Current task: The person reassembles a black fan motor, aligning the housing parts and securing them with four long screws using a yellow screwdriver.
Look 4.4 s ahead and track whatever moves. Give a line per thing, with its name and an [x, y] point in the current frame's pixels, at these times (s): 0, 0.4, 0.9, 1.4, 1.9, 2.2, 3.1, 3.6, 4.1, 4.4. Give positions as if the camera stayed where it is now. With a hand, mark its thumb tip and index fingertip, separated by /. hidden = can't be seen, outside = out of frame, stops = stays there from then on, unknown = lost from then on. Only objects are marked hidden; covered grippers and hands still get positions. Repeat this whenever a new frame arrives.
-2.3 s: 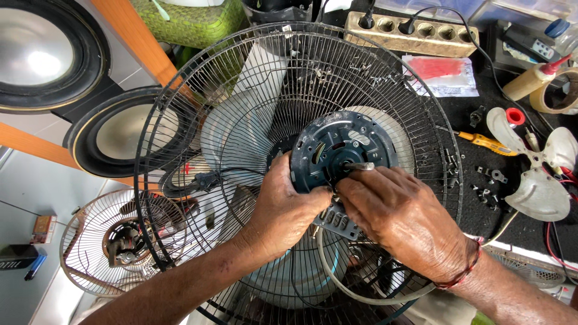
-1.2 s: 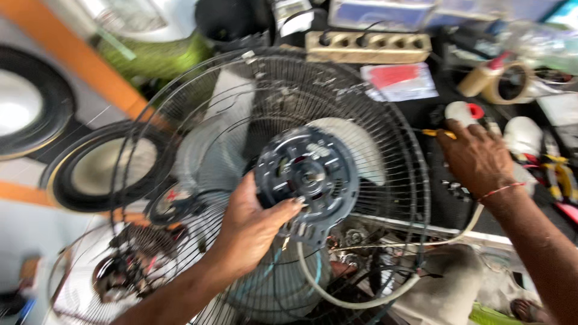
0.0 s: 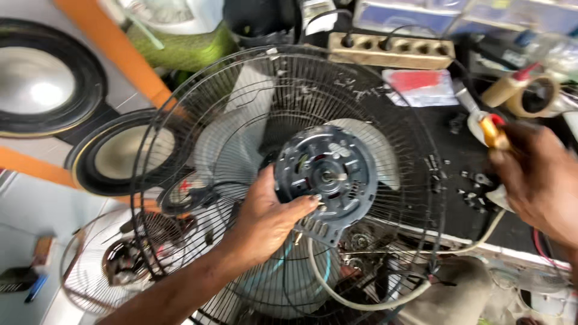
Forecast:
yellow screwdriver: [492, 132] [418, 218] hidden [327, 209] [359, 216] [351, 215] [320, 209] [317, 204] [335, 205] [324, 200]
left hand: [315, 200]/[307, 163] [320, 198]/[309, 165] [319, 198]/[306, 168] [320, 198]/[308, 167] [317, 195]/[308, 166] [315, 190]/[310, 166] [314, 189]/[308, 163] [307, 184]/[304, 167] stops
right hand: [495, 154]/[502, 130] [444, 235]/[455, 196] [408, 228]/[413, 200] [353, 270]/[334, 237] [353, 266]/[337, 208] [321, 252]/[333, 197] [344, 235]/[320, 175] [352, 232]/[320, 178] [351, 244]/[323, 172] [349, 241]/[322, 169]

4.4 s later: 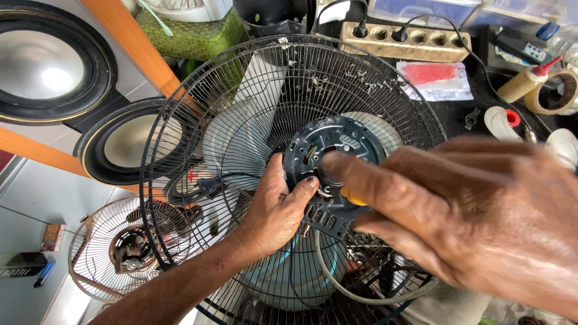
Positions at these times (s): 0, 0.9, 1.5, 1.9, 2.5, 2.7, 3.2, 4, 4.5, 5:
black fan motor with wire guard: [332, 165] [333, 165] [332, 165] [333, 165] [331, 163] [333, 164] [331, 163] [331, 163] [332, 164] [325, 156]
yellow screwdriver: [354, 196] [362, 205] [359, 196] [364, 190] [353, 196] [361, 203] [352, 198] [361, 202] [362, 191] outside
left hand: [313, 178]/[312, 163] [313, 178]/[312, 161] [316, 175]/[311, 160] [324, 190]/[311, 159] [322, 185]/[313, 159] [317, 176]/[315, 156] [313, 172]/[314, 153] [312, 171]/[311, 155] [313, 169]/[313, 155] [309, 166]/[305, 147]
right hand: [362, 239]/[338, 164] [375, 238]/[332, 163] [370, 233]/[343, 158] [360, 220]/[342, 152] [378, 226]/[330, 152] [359, 230]/[325, 158] [366, 234]/[331, 152] [365, 229]/[333, 171] [360, 227]/[349, 167] outside

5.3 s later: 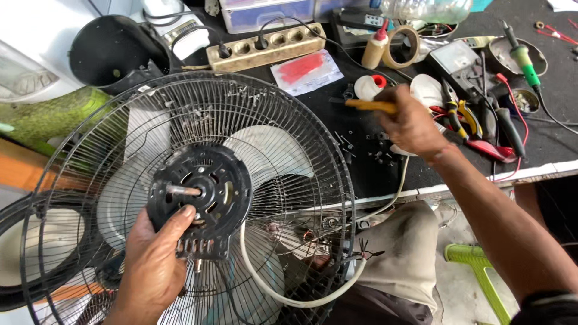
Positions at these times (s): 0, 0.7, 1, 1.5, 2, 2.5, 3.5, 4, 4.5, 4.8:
black fan motor with wire guard: [201, 193] [196, 190] [197, 196] [203, 193] [199, 194] [208, 194] [214, 195] [215, 192] [219, 193] [221, 193]
yellow screwdriver: [370, 106] [362, 121] stops
left hand: [192, 209]/[184, 191] [185, 207]/[181, 192] [187, 208]/[183, 192] [194, 206]/[189, 190] [191, 209]/[181, 191] [196, 213]/[179, 183] [201, 206]/[181, 180] [203, 206]/[184, 181] [204, 207]/[182, 179] [207, 208]/[185, 179]
right hand: [375, 115]/[381, 100] [388, 145]/[386, 142] [386, 153]/[380, 147] [403, 134]/[403, 131] [386, 143]/[381, 138] [249, 202]/[245, 197] [240, 210]/[238, 202] [249, 198]/[236, 195] [250, 202]/[241, 197] [254, 199]/[254, 201]

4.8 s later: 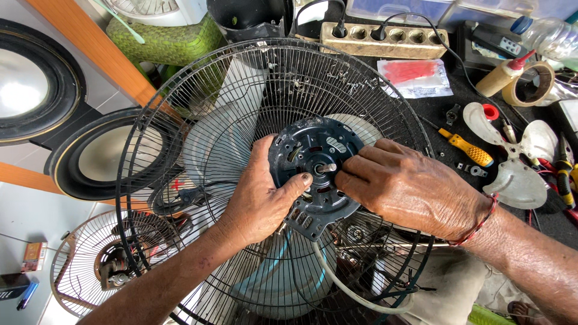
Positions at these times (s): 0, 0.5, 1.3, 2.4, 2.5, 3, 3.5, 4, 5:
yellow screwdriver: [465, 147] [465, 147] [465, 147] [504, 134] [519, 117] [427, 153] [396, 175] [382, 166] [380, 178]
left hand: [304, 177]/[287, 142] [306, 177]/[286, 141] [305, 180]/[289, 126] [328, 182]/[321, 161] [329, 182]/[321, 161] [330, 185]/[320, 164] [331, 184]/[322, 161] [322, 177]/[322, 161] [319, 172]/[321, 158]
right hand: [352, 185]/[351, 187] [350, 193]/[339, 182] [465, 141]/[470, 125] [526, 127]/[525, 127] [557, 120]/[540, 139] [432, 162]/[446, 121] [390, 198]/[403, 142] [372, 194]/[371, 108] [375, 206]/[362, 114]

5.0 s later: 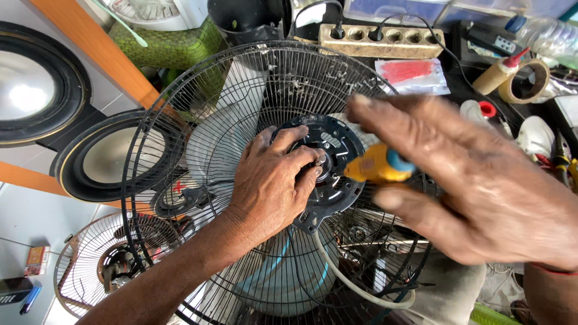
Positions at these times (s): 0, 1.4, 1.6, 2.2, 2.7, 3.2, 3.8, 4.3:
black fan motor with wire guard: [317, 165] [319, 161] [319, 161] [319, 161] [319, 160] [319, 159] [318, 158] [289, 151]
yellow screwdriver: [375, 165] [375, 144] [377, 141] [381, 141] [387, 133] [382, 132] [381, 127] [521, 112]
metal screw: [336, 179] [337, 170] [336, 170] [337, 169] [337, 166] [337, 166] [335, 164] hidden
left hand: [318, 168]/[320, 154] [319, 163]/[318, 151] [318, 162]/[317, 150] [318, 159]/[316, 148] [318, 159]/[315, 149] [318, 158]/[316, 146] [319, 159]/[317, 147] [290, 145]/[272, 143]
right hand: [372, 196]/[358, 107] [369, 178]/[372, 66] [364, 174]/[369, 71] [363, 171]/[364, 75] [356, 163]/[368, 70] [361, 158]/[367, 67] [344, 160]/[370, 93] [509, 113]/[535, 106]

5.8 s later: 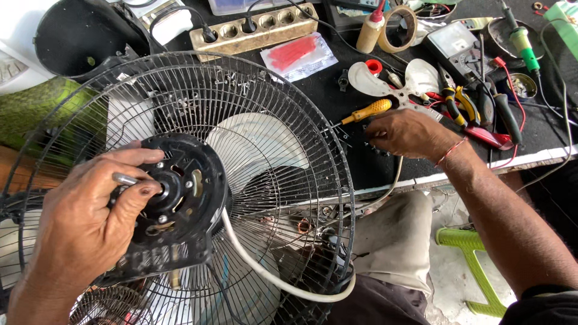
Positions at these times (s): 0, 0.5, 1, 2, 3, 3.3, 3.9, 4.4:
black fan motor with wire guard: [167, 192] [171, 192] [183, 189] [186, 189] [202, 217] [202, 220] [202, 216] [202, 210]
metal screw: hidden hidden hidden hidden [247, 159] [187, 212] [182, 214] [178, 207]
left hand: [153, 184]/[144, 185] [156, 179]/[143, 185] [178, 175]/[160, 178] [193, 194]/[166, 168] [169, 215]/[164, 186] [157, 210]/[162, 181] [149, 204]/[161, 174] [175, 213]/[162, 173]
right hand: [369, 141]/[368, 139] [370, 134]/[365, 130] [373, 150]/[367, 144] [403, 132]/[401, 129] [257, 155]/[246, 155] [199, 209]/[186, 211] [187, 211]/[186, 212] [175, 210]/[183, 206]

